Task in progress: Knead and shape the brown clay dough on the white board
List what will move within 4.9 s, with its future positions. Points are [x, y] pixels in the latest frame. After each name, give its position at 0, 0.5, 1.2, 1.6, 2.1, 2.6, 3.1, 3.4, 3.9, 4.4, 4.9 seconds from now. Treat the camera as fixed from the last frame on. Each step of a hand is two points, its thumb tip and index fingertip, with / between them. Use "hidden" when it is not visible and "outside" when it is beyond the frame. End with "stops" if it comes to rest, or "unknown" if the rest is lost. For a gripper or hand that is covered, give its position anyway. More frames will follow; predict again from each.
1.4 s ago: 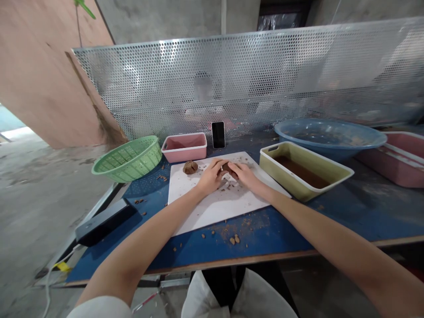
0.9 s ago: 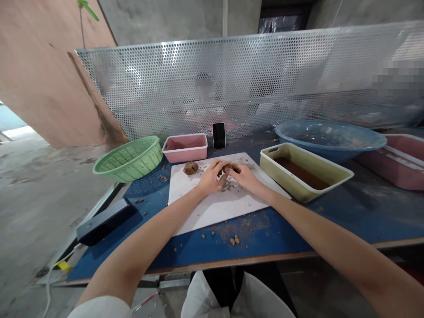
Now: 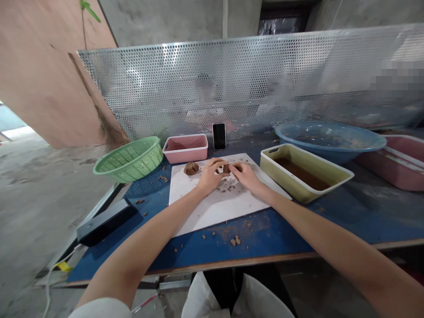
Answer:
brown clay dough: [228, 169] [228, 168] [228, 167] [230, 169] [234, 170] [237, 169] [239, 166] [236, 172] stops
left hand: [229, 172]/[229, 166] [229, 173]/[227, 163] [230, 171]/[228, 163] [230, 173]/[228, 163] [231, 176]/[224, 157] [232, 177]/[225, 158] [225, 169]/[220, 153] [215, 161]/[213, 154] [213, 160]/[210, 156] stops
right hand: [228, 165]/[231, 172] [229, 166]/[230, 171] [231, 162]/[233, 171] [230, 164]/[232, 172] [230, 167]/[234, 175] [228, 170]/[229, 174] [230, 167]/[234, 167] [231, 174]/[232, 175] stops

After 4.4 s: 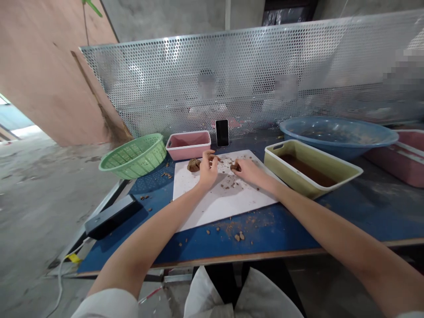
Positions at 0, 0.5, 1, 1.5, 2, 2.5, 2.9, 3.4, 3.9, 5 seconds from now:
left hand: [216, 156]/[214, 153] [216, 156]/[214, 153] [216, 156]/[214, 153] [216, 157]/[214, 154] [217, 158]/[216, 155] [216, 160]/[217, 156] [216, 160]/[217, 156] [216, 160]/[218, 157] [216, 160]/[217, 157] [234, 171]/[234, 163]

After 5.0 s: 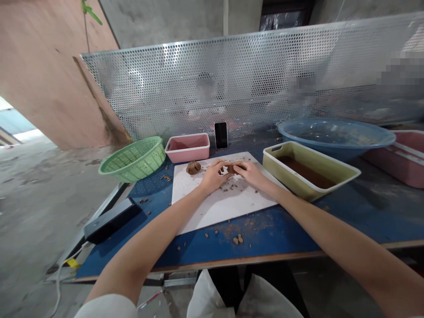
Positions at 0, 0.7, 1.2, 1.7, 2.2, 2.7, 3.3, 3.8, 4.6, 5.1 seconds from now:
right hand: [233, 167]/[230, 171] [230, 167]/[230, 170] [230, 166]/[232, 174] [230, 165]/[231, 172] [230, 166]/[236, 176] [234, 160]/[237, 176] [232, 161]/[233, 171] [232, 162]/[234, 171] [233, 173]/[228, 163] [227, 173]/[225, 162]

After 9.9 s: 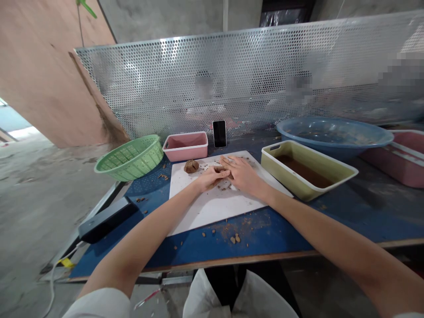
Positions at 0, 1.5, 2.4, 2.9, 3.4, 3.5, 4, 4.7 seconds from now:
left hand: [231, 173]/[233, 172] [232, 172]/[233, 162] [226, 165]/[227, 159] [223, 162]/[225, 159] [228, 170]/[229, 166] [228, 170]/[228, 167] [225, 166]/[226, 164] [224, 164]/[224, 163]
right hand: [224, 173]/[217, 160] [226, 173]/[221, 158] [223, 173]/[224, 156] [237, 157]/[240, 166] [227, 174]/[228, 164] [224, 179]/[225, 163] [223, 175]/[230, 168] [234, 162]/[236, 170]

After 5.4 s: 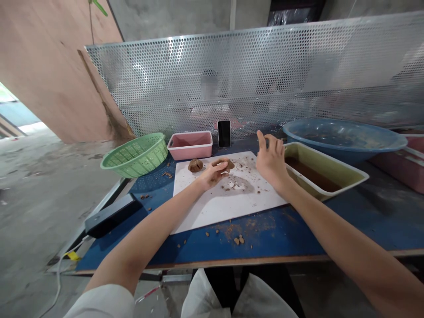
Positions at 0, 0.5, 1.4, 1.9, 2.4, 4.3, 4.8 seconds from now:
left hand: [228, 163]/[229, 161] [230, 164]/[231, 157] [236, 173]/[236, 165] [238, 173]/[234, 164] [240, 178]/[237, 164] [236, 167]/[231, 163] [235, 167]/[230, 162]
right hand: [256, 150]/[255, 136] [236, 159]/[238, 171] [234, 165]/[233, 171] [234, 162]/[237, 172] [234, 161]/[239, 171] [264, 155]/[279, 166] unknown

